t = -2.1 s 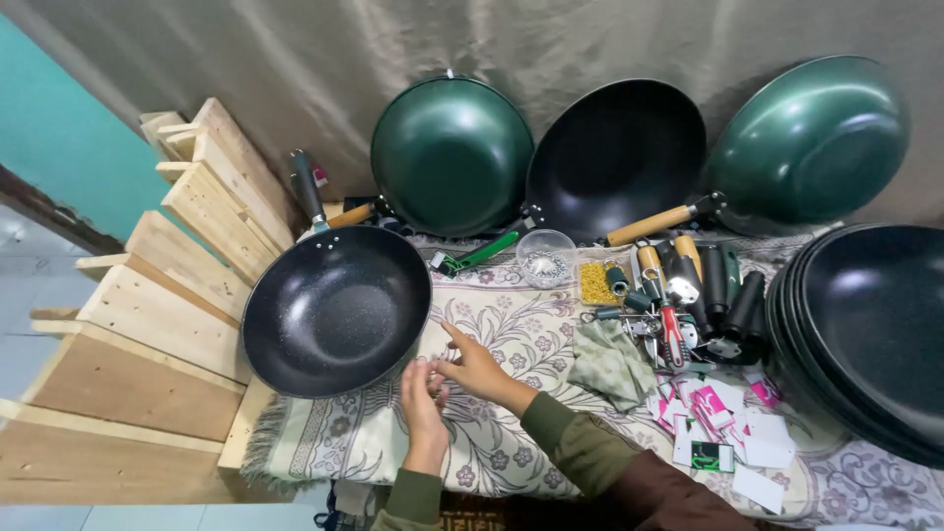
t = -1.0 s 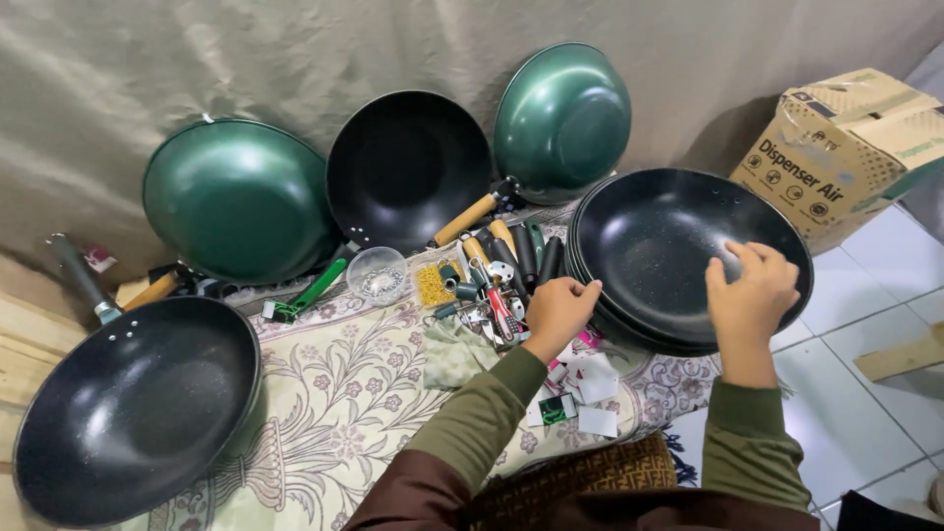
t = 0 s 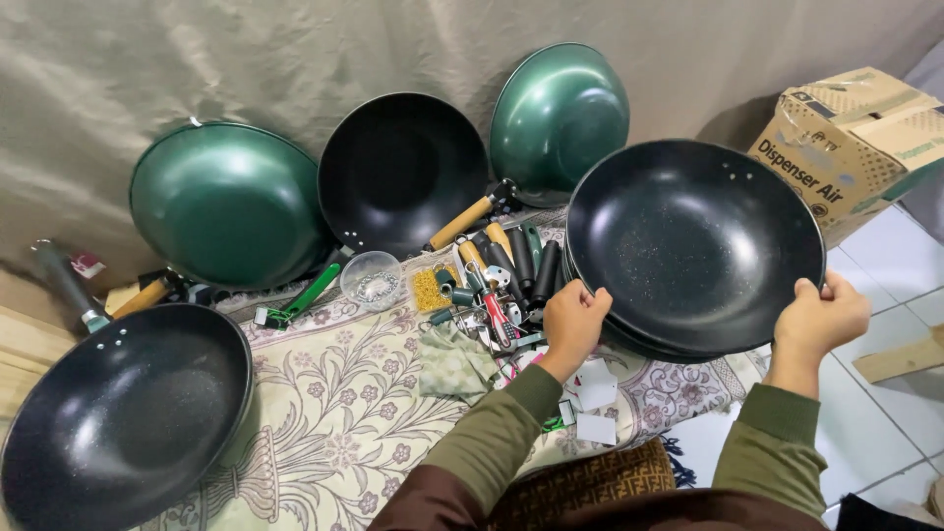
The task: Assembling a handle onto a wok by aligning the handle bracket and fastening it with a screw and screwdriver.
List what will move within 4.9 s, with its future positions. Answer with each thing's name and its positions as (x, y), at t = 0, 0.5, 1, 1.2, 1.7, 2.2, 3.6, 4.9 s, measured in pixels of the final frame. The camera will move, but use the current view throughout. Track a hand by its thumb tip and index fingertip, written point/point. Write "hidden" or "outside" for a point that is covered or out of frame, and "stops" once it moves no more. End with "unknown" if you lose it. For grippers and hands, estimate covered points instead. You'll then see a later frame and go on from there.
green wok with black speckled interior, no handle: (693, 246) (566, 235) (409, 376) (400, 408) (384, 431) (380, 429) (360, 436) (350, 442)
left hand: (601, 293)/(586, 316) (475, 330)/(461, 353) (308, 460)/(283, 486) (304, 487)/(281, 513) (284, 499)/(279, 525) (331, 418)/(284, 379) (372, 356)/(337, 319) (487, 340)/(476, 318)
right hand: (808, 288)/(823, 274) (690, 260)/(703, 229) (513, 333)/(509, 308) (495, 356)/(489, 338) (473, 368)/(477, 366) (466, 360)/(458, 334) (457, 386)/(472, 401) (492, 353)/(504, 319)

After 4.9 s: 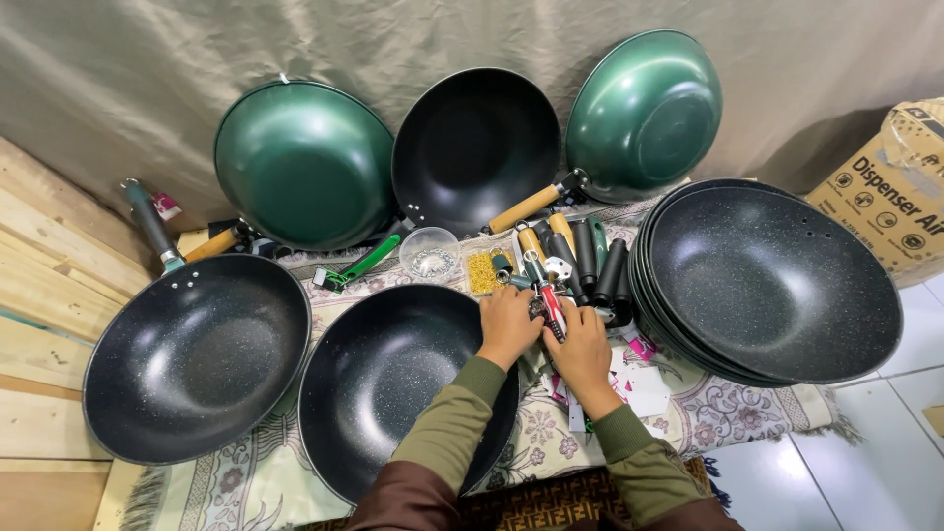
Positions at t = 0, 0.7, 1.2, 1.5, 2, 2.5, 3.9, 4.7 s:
green metal handle bracket: hidden hidden (542, 296) (497, 279) (454, 283) (508, 313) (499, 317) (497, 311)
red-handled screwdriver: (553, 311) (561, 310) (585, 299) (575, 305) (558, 303) stops
left hand: (539, 320)/(531, 297) (544, 312)/(536, 298) (549, 305)/(539, 295) (514, 279)/(504, 269) (440, 275)/(439, 271) (483, 303)/(485, 292) (485, 326)/(485, 317) (479, 320)/(478, 313)
right hand: (544, 333)/(561, 301) (551, 326)/(567, 308) (571, 314)/(590, 300) (563, 317)/(580, 302) (550, 319)/(568, 299) (536, 310)/(525, 316) (511, 324)/(511, 313) (502, 315)/(502, 316)

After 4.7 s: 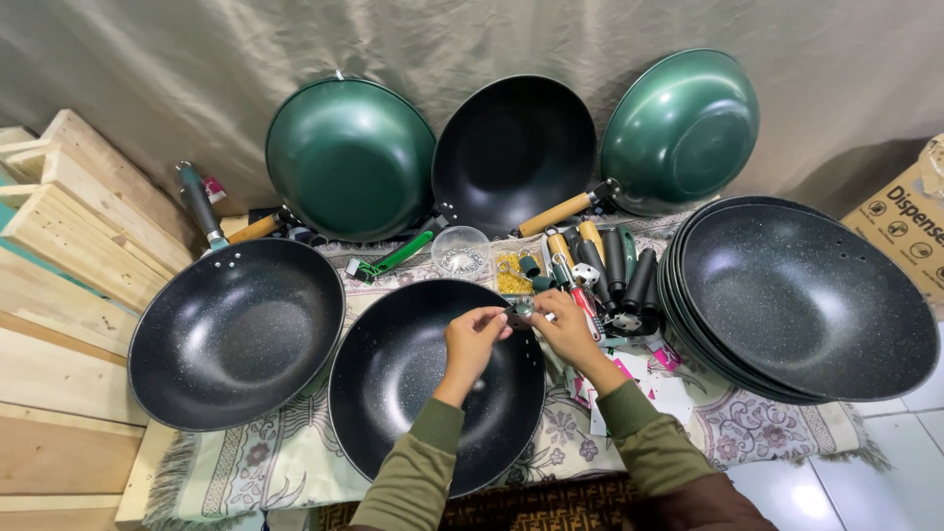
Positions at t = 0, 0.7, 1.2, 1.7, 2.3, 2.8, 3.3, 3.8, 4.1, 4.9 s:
green wok with black speckled interior, no handle: (437, 388) (437, 385) (440, 386) (443, 372) (469, 358) (445, 362) stops
green metal handle bracket: (522, 311) (519, 315) (526, 315) (554, 296) (520, 248) (492, 320) (468, 341) (454, 334) stops
left hand: (503, 318)/(503, 312) (552, 366)/(514, 318) (548, 428)/(524, 368) (525, 416)/(523, 417) (452, 350)/(452, 350) (430, 341)/(429, 340) (437, 340)/(429, 351) (431, 341)/(431, 356) (431, 344)/(430, 361) (450, 352)/(428, 366)
right hand: (527, 316)/(526, 316) (520, 316)/(517, 314) (541, 318)/(532, 307) (548, 298)/(540, 298) (529, 247)/(518, 254) (498, 316)/(493, 317) (476, 338)/(485, 337) (468, 338)/(482, 331) (469, 341)/(482, 337) (464, 338)/(493, 330)

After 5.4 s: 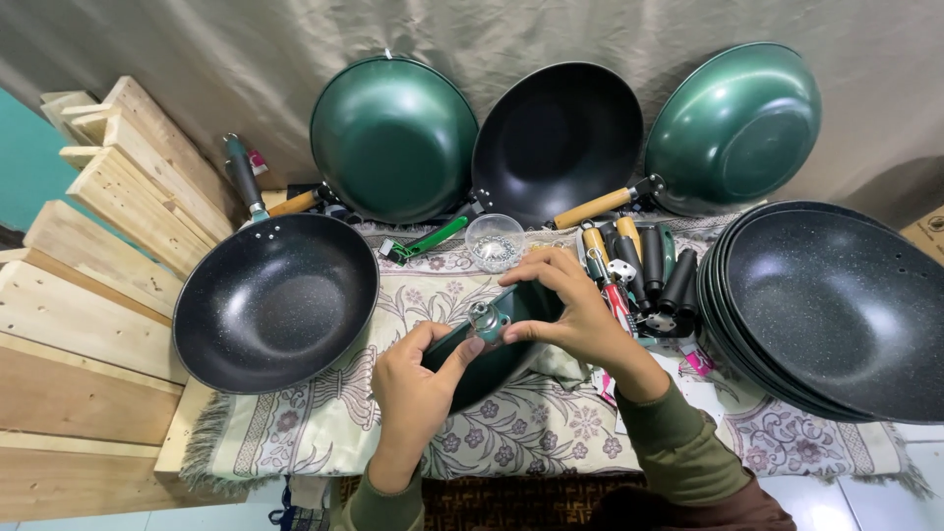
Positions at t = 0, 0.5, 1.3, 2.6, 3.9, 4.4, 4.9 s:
right hand: (503, 344)/(501, 288) (503, 340)/(506, 296) (506, 345)/(509, 298) (509, 347)/(512, 301) stops

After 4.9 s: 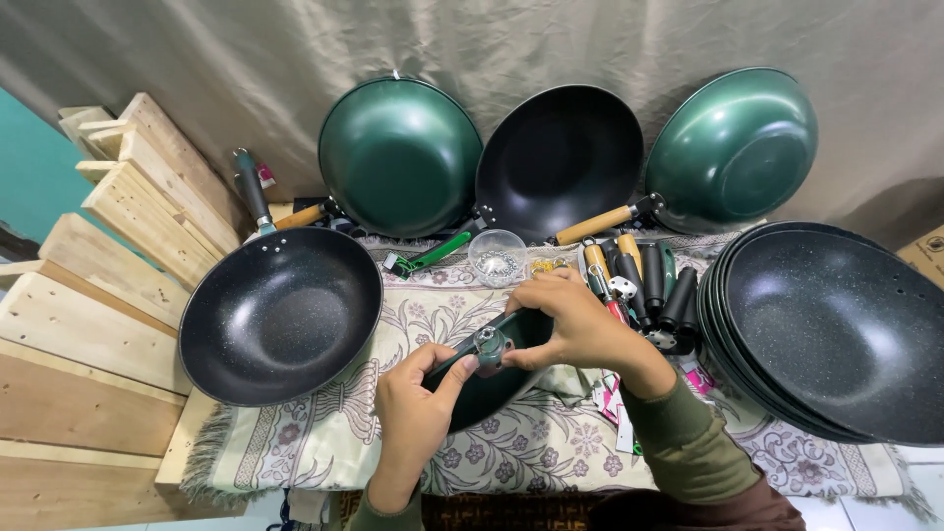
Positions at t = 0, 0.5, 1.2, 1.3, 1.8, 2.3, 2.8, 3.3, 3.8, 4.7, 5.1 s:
green wok with black speckled interior, no handle: (488, 372) (475, 366) (467, 366) (460, 366) (426, 348) (422, 342) (424, 339) (427, 345) (430, 348) (439, 352) (443, 355)
green metal handle bracket: (491, 350) (480, 346) (455, 365) (448, 364) (395, 341) (389, 331) (391, 327) (397, 330) (403, 335) (419, 347) (422, 352)
clear plastic tub of screws: (497, 257) (497, 257) (497, 257) (497, 257) (494, 256) (491, 256) (518, 256) (553, 335) (540, 338) stops
left hand: (469, 364)/(459, 373) (451, 365)/(453, 365) (470, 377)/(462, 379) (458, 376)/(455, 381) (405, 347)/(410, 350) (401, 335)/(405, 332) (403, 333)/(406, 330) (409, 337)/(413, 336) (414, 341)/(416, 343) (429, 353)/(425, 368) (433, 360)/(429, 371)
right hand: (509, 364)/(516, 324) (501, 357)/(504, 319) (485, 369)/(473, 329) (476, 367)/(460, 327) (456, 238)/(451, 226) (502, 278)/(505, 279) (528, 293)/(529, 292) (566, 377)/(565, 375) (565, 335)/(563, 329) (551, 333)/(555, 333) (551, 337)/(549, 334)

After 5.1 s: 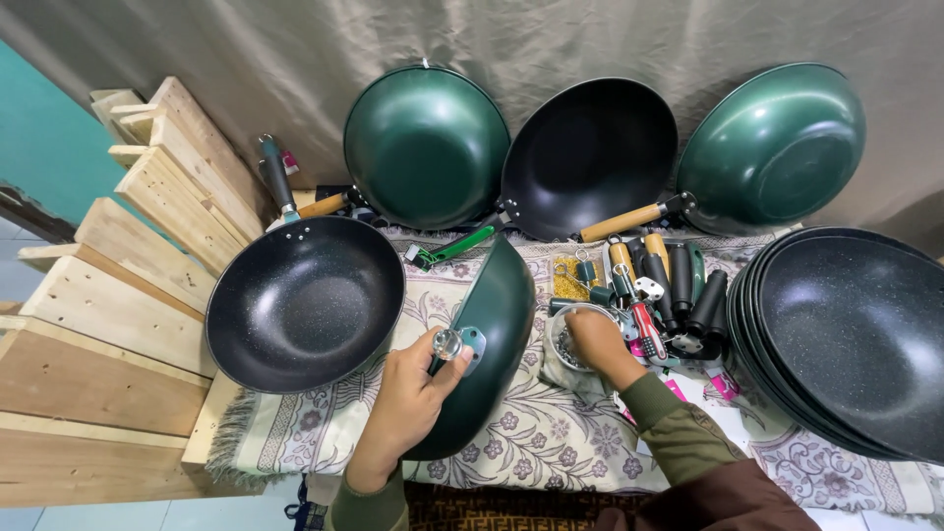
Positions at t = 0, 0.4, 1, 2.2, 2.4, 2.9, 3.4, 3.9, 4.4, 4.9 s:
green wok with black speckled interior, no handle: (479, 350) (485, 351) (482, 359) (487, 372) (492, 370) (500, 367) stops
green metal handle bracket: (459, 345) (466, 353) (475, 357) (478, 354) (486, 357) (498, 354) stops
small silver screw: hidden (582, 310) (474, 282) (448, 285) hidden hidden hidden hidden hidden hidden
left hand: (469, 355)/(465, 365) (475, 362)/(470, 375) (484, 362)/(477, 377) (486, 359)/(479, 377) (493, 362)/(485, 378) (496, 368)/(484, 376) (496, 370)/(481, 379) (498, 371)/(480, 378) (500, 371)/(484, 378) (503, 370)/(490, 378)
right hand: (577, 334)/(576, 331) (590, 321)/(584, 311) (474, 286)/(482, 272) (452, 294)/(452, 283) (475, 319)/(460, 316) (498, 333)/(490, 351) (500, 346)/(500, 354) (503, 345)/(487, 358) (504, 342)/(489, 356) (508, 344)/(482, 361)

